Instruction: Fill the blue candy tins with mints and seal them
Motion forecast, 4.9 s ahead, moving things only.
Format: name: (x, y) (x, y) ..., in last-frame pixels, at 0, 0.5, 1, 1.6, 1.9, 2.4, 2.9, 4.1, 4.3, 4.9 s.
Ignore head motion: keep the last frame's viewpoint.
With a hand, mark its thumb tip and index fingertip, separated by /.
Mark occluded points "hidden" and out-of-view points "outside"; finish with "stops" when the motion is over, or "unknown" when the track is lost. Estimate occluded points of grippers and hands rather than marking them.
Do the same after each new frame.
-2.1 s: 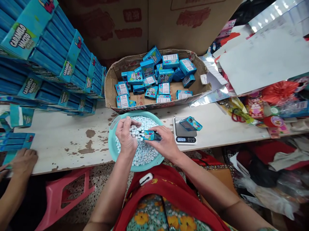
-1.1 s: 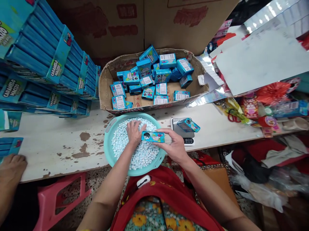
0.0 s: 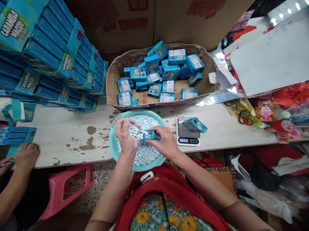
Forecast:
blue candy tin: (195, 125) (195, 125) (195, 125) (195, 125) (195, 125) (205, 128) (88, 135) (124, 146) (124, 146) hidden
blue candy tin: (151, 135) (150, 135) (147, 136) (146, 138) (155, 138) (205, 151) (197, 125) (194, 125) stops
blue candy tin: (125, 99) (125, 99) (125, 99) (125, 99) (125, 99) (125, 99) (125, 99) (158, 139) (168, 151) (197, 157)
left hand: (128, 120)/(128, 122) (131, 118)/(134, 121) (131, 118)/(136, 122) (130, 121)/(134, 126) (134, 123)/(135, 127) (199, 128)/(206, 123) (90, 134)/(71, 125) unknown
right hand: (146, 142)/(148, 133) (147, 140)/(149, 131) (146, 140)/(148, 131) (146, 143)/(148, 133) (161, 146)/(163, 134) (216, 157)/(219, 148) (202, 129)/(208, 124) (175, 153)/(177, 139) (176, 151)/(170, 138) (204, 157)/(202, 151)

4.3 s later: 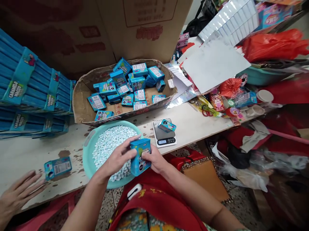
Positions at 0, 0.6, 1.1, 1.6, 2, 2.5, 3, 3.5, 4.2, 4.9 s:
blue candy tin: (167, 126) (167, 126) (167, 126) (167, 126) (167, 126) (169, 123) (57, 157) (47, 163) (47, 163) hidden
blue candy tin: (141, 157) (170, 155) (184, 156) (190, 152) (192, 152) (187, 152) (184, 139) (169, 136) (134, 151) (123, 151)
left hand: (133, 148)/(136, 136) (123, 140)/(123, 140) (167, 120)/(168, 122) (167, 117)/(167, 117) (150, 123)/(150, 120) (168, 126)/(170, 122) (58, 158)/(47, 158) (132, 166)/(131, 152) (116, 140)/(116, 141) (95, 142)/(99, 144)
right hand: (141, 155)/(139, 143) (171, 154)/(171, 149) (188, 153)/(186, 149) (194, 150)/(192, 147) (196, 149)/(195, 146) (190, 153)/(190, 151) (187, 143)/(189, 136) (169, 137)/(174, 134) (129, 154)/(134, 145) (119, 159)/(118, 150)

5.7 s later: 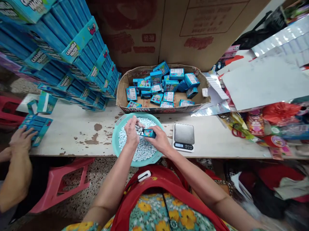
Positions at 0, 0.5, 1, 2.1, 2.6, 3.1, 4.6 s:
blue candy tin: (148, 133) (143, 135) (150, 136) (147, 138) (148, 139) (147, 136) (183, 131)
left hand: (136, 116)/(138, 121) (134, 120)/(136, 124) (145, 124)/(143, 121) (135, 119)/(135, 123) (137, 116)/(139, 121) (136, 117)/(138, 122) (152, 96)/(151, 94)
right hand: (146, 137)/(147, 130) (139, 138)/(142, 131) (147, 140)/(151, 132) (142, 142)/(144, 134) (144, 141)/(147, 134) (144, 138)/(146, 131) (184, 130)/(188, 126)

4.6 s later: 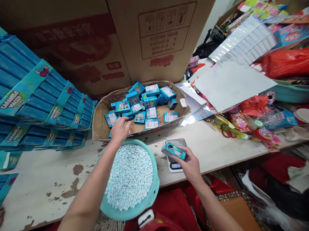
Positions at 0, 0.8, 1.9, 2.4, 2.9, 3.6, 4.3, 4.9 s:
blue candy tin: (174, 152) (180, 147) stops
blue candy tin: (137, 108) (130, 115) (142, 178) (133, 176) (131, 172) (132, 172) (139, 178) (139, 174)
left hand: (130, 123)/(129, 121) (131, 113)/(132, 109) (123, 163)/(125, 165) (109, 162)/(111, 163) (115, 158)/(112, 156) (109, 161)/(111, 166) (120, 160)/(121, 162) (120, 163)/(121, 169)
right hand: (173, 156)/(176, 148) (179, 155)/(191, 144) (137, 180)/(142, 169) (125, 186)/(127, 174) (124, 181)/(127, 169) (126, 181)/(127, 171) (134, 187)/(137, 173) (136, 183)/(137, 171)

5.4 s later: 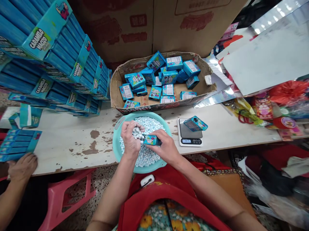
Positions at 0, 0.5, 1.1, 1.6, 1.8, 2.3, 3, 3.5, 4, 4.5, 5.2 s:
blue candy tin: (151, 140) (151, 135) (150, 136) (153, 135) (161, 135) (172, 150) (231, 151) (244, 146) (246, 141) (242, 139) (231, 140)
left hand: (135, 121)/(134, 126) (135, 116)/(138, 124) (137, 115)/(138, 122) (131, 115)/(134, 121) (148, 129)/(147, 130) (138, 126)/(139, 127) (199, 117)/(200, 117) (203, 116)/(205, 116) (161, 131)/(154, 129) (162, 130)/(157, 129) (168, 130)/(164, 130)
right hand: (148, 143)/(149, 135) (148, 140)/(149, 131) (148, 139)/(149, 131) (151, 141)/(154, 131) (160, 142)/(162, 131) (170, 159)/(173, 146) (231, 156)/(230, 148) (246, 149)/(244, 142) (248, 144)/(246, 138) (244, 142)/(242, 135) (233, 143)/(230, 136)

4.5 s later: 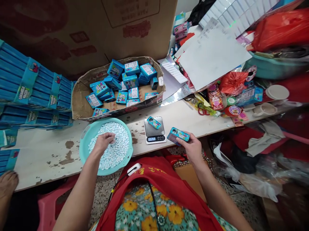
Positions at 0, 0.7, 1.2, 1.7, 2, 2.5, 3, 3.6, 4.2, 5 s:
blue candy tin: (179, 136) (171, 138) (177, 142) (170, 140) (169, 141) (171, 141) (159, 138) (108, 145) (108, 142) (174, 132)
left hand: (116, 137)/(115, 136) (118, 137)/(117, 137) (146, 118)/(148, 117) (112, 141)/(111, 140) (113, 137)/(112, 136) (150, 120)/(152, 119) (116, 135)/(114, 135) (80, 137)/(84, 142) (75, 134)/(87, 140) (148, 123)/(150, 118)
right hand: (178, 139)/(181, 132) (169, 141)/(172, 134) (175, 145)/(179, 139) (169, 143)/(172, 137) (167, 145)/(171, 138) (169, 145)/(173, 138) (157, 143)/(161, 134) (106, 150)/(104, 141) (104, 147)/(103, 139) (171, 135)/(177, 129)

